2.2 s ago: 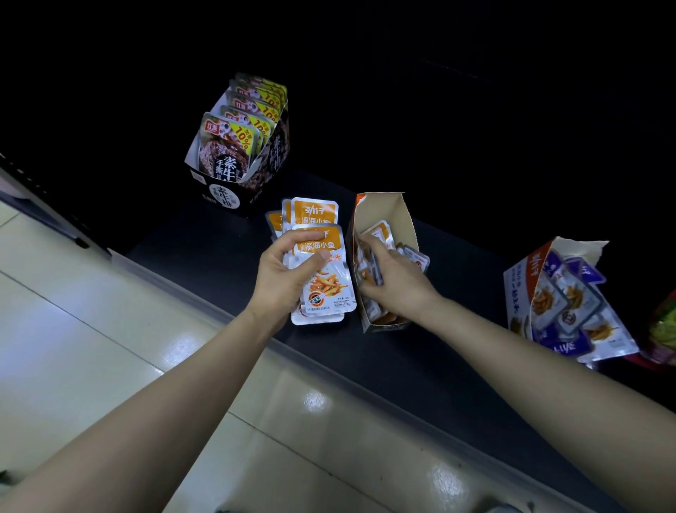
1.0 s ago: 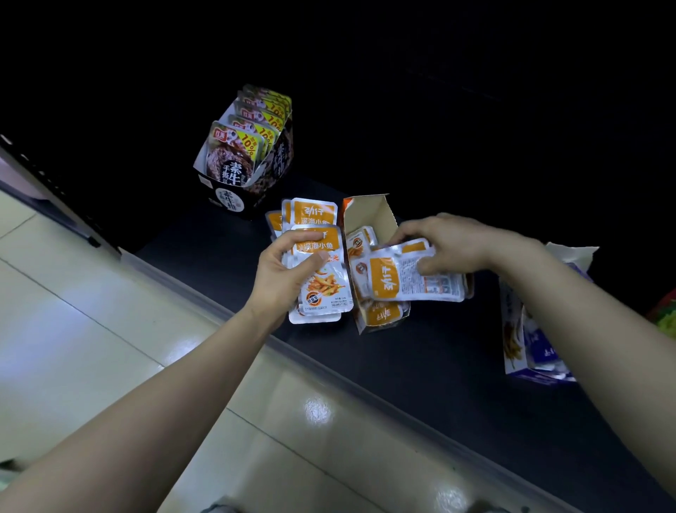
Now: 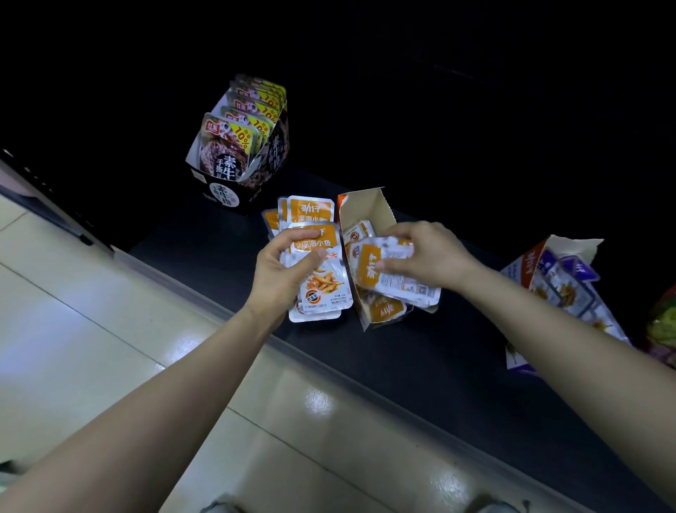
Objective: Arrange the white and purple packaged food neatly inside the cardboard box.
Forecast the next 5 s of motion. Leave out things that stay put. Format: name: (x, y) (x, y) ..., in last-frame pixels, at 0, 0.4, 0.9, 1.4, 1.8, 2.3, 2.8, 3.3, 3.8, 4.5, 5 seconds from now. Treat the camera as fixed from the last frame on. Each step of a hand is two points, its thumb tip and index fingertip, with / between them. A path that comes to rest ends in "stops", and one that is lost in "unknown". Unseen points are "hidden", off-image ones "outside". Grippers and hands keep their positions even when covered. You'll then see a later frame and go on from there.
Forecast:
stack of orange-and-white snack packets: (314, 257) (318, 259) (319, 257) (320, 258) (320, 258) (320, 258) (324, 257) (324, 259) (323, 259) (329, 261) (339, 266)
loose bunch of orange-and-white snack packets: (394, 273) (394, 306) (396, 310) (399, 303) (404, 308) stops
single orange-and-white snack packet: (358, 235) (358, 235) (358, 235) (358, 235) (358, 235) (358, 235) (358, 235) (363, 248) (365, 253) (405, 243) (440, 286)
left hand: (323, 252)/(320, 237) (329, 254)/(327, 238) (329, 253)/(327, 237) (331, 254)/(328, 238) (330, 254)/(327, 239) (330, 254)/(328, 239) (334, 253)/(331, 238) (333, 254)/(330, 238) (332, 255)/(329, 240) (338, 258)/(337, 243) (349, 264)/(347, 249)
right hand: (374, 266)/(379, 233) (373, 291)/(380, 259) (367, 308)/(371, 272) (383, 275)/(384, 250) (406, 255)/(389, 252) (383, 260)/(372, 267) (379, 232)/(367, 257) (385, 229)/(368, 262) (378, 272)/(362, 256) (398, 257)/(398, 196) (414, 273)/(414, 221)

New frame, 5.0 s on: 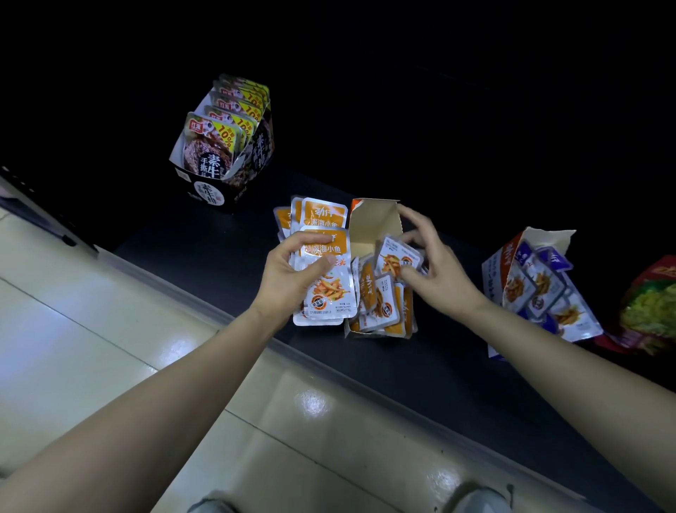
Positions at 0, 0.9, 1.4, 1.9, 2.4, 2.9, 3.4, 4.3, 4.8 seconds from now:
single orange-and-white snack packet: hidden hidden hidden hidden hidden (376, 253) (388, 261) (422, 292) (399, 290)
right hand: (395, 265)/(394, 215) (385, 250)/(374, 245) (373, 252)/(374, 248) (375, 262)/(373, 243) (376, 261)/(379, 261) (398, 247)/(394, 244) (395, 258)/(399, 259) (426, 288)/(417, 257) (393, 301)/(388, 264)

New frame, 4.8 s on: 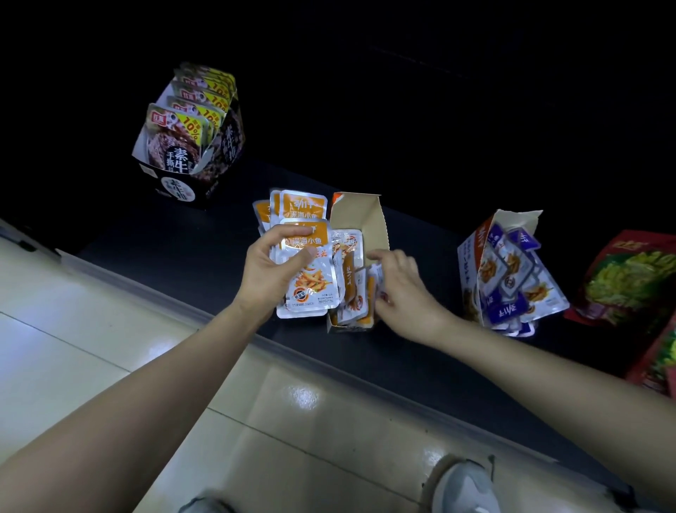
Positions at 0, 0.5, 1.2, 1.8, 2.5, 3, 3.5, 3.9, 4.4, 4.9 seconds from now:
stack of orange-and-white snack packets: (301, 253) (297, 251) (298, 251) (300, 249) (292, 247) (285, 246) (292, 245) (295, 247) (280, 250) (261, 245)
orange-and-white cardboard display box: (358, 258) (356, 257) (355, 258) (354, 256) (354, 256) (345, 261) (349, 261) (351, 260) (342, 257) (336, 247)
left hand: (314, 249)/(311, 234) (308, 249)/(305, 233) (308, 248)/(306, 232) (310, 247)/(308, 232) (302, 245)/(299, 230) (298, 246)/(294, 231) (304, 246)/(301, 231) (306, 248)/(304, 232) (292, 249)/(290, 236) (274, 244)/(270, 229)
right hand: (372, 288)/(365, 252) (385, 234)/(373, 225) (366, 241)/(358, 235) (351, 251)/(347, 241) (335, 247)/(345, 244) (331, 237)/(333, 224) (342, 268)/(335, 229) (334, 261)/(336, 247) (364, 236)/(334, 215) (331, 213)/(310, 212)

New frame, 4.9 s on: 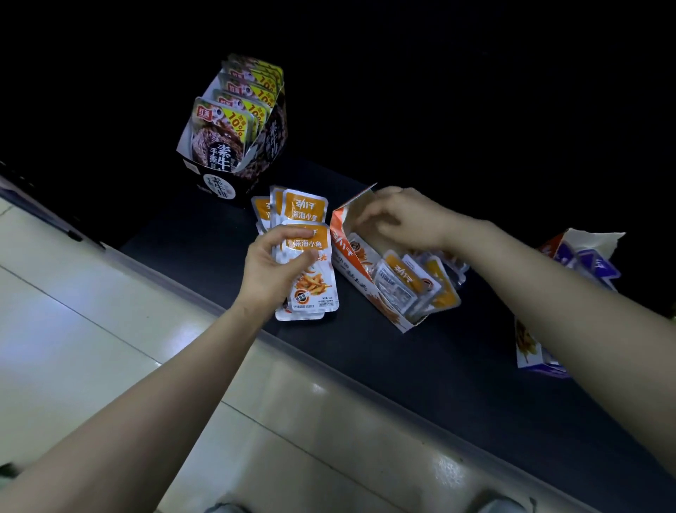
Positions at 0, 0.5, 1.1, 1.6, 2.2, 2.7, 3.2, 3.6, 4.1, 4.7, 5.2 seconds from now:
stack of orange-and-white snack packets: (302, 253) (308, 245) (308, 231) (307, 240) (311, 238) (312, 238) (312, 238) (317, 238) stops
orange-and-white cardboard display box: (380, 259) (385, 258) (382, 259) (380, 264) (384, 263) (385, 264) (385, 268) (389, 271) (394, 268) (394, 269) (387, 270)
single orange-and-white snack packet: (361, 254) (361, 254) (361, 254) (361, 254) (361, 254) (361, 254) (361, 254) (361, 254) (377, 254) (372, 258) (381, 270)
left hand: (315, 253)/(312, 237) (337, 229)/(321, 227) (340, 233)/(323, 217) (330, 238)/(320, 225) (336, 234)/(324, 222) (337, 233)/(325, 219) (335, 235)/(327, 221) (341, 236)/(332, 220) stops
right hand: (378, 222)/(355, 219) (379, 269)/(361, 253) (380, 277)/(351, 255) (385, 266)/(370, 262) (354, 272)/(356, 244) (360, 272)/(364, 268) (360, 272)/(371, 273) (369, 276)/(379, 283) (367, 276)/(374, 275) (375, 273)/(370, 236) (381, 255)/(370, 248)

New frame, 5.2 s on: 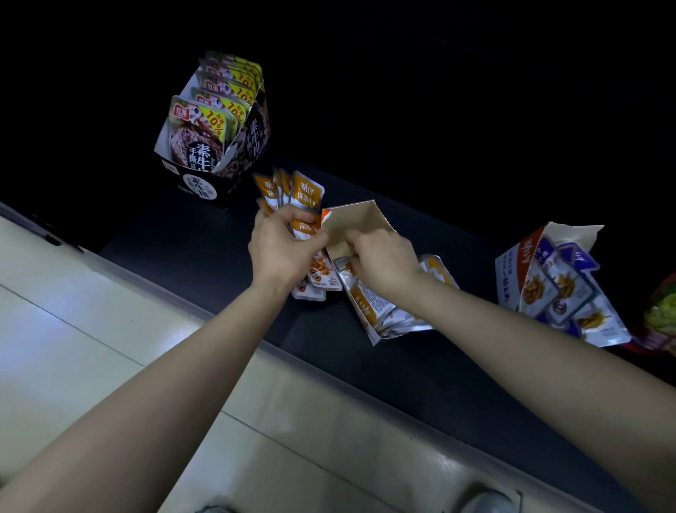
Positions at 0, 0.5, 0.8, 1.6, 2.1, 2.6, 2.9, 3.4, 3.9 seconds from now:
stack of orange-and-white snack packets: (302, 234) (304, 232) (306, 231) (307, 233) (307, 230) (307, 231) (307, 230) (308, 229) (293, 213)
orange-and-white cardboard display box: (369, 268) (374, 268) (372, 265) (373, 266) (373, 265) (372, 265) (371, 266) (372, 266) (385, 270)
single orange-and-white snack packet: (348, 269) (374, 214) (420, 227) (421, 292) hidden hidden hidden hidden hidden
single orange-and-white snack packet: hidden hidden hidden hidden (363, 255) (400, 246) (402, 247) (408, 278) hidden
left hand: (325, 230)/(317, 217) (334, 226)/(318, 217) (334, 226)/(318, 216) (334, 224)/(319, 216) (334, 225)/(319, 215) (334, 224)/(320, 216) (334, 225)/(320, 215) (336, 223)/(320, 214) (310, 217)/(303, 201)
right hand: (365, 252)/(354, 246) (397, 188)/(406, 185) (432, 203)/(425, 168) (399, 262)/(403, 265) (359, 260)/(367, 273) (398, 257)/(403, 181) (397, 250)/(417, 224) (391, 282)/(386, 271) (411, 217)/(402, 212)

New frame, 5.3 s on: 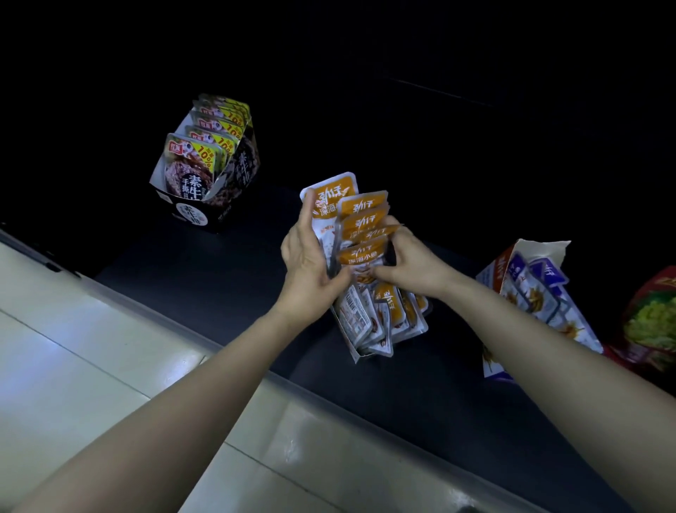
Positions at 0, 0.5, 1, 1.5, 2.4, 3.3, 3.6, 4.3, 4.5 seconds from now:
stack of orange-and-white snack packets: (349, 227) (349, 235) (344, 245) (339, 245) (335, 257) stops
orange-and-white cardboard display box: (364, 291) (364, 291) (359, 285) (344, 279) (342, 287) stops
loose bunch of orange-and-white snack packets: (384, 313) (384, 313) (384, 313) (384, 313) (384, 313) (360, 328) (362, 322) stops
small bunch of orange-and-white snack packets: (356, 315) (356, 315) (356, 315) (356, 315) (356, 315) (324, 311) (322, 304) (315, 276) (331, 263)
left hand: (358, 265)/(309, 194) (350, 270)/(307, 203) (344, 266)/(324, 211) (340, 265)/(312, 199) (329, 284)/(336, 270) (333, 315)/(333, 258) (329, 295)/(328, 260) (291, 266)/(305, 240) (311, 239)/(337, 271)
right hand: (363, 269)/(361, 236) (365, 271)/(364, 243) (362, 267)/(361, 207) (351, 260)/(353, 222) (373, 295)/(356, 268) (359, 307)/(347, 295) (357, 315)/(345, 295) (329, 278)/(326, 246) (350, 234)/(352, 226)

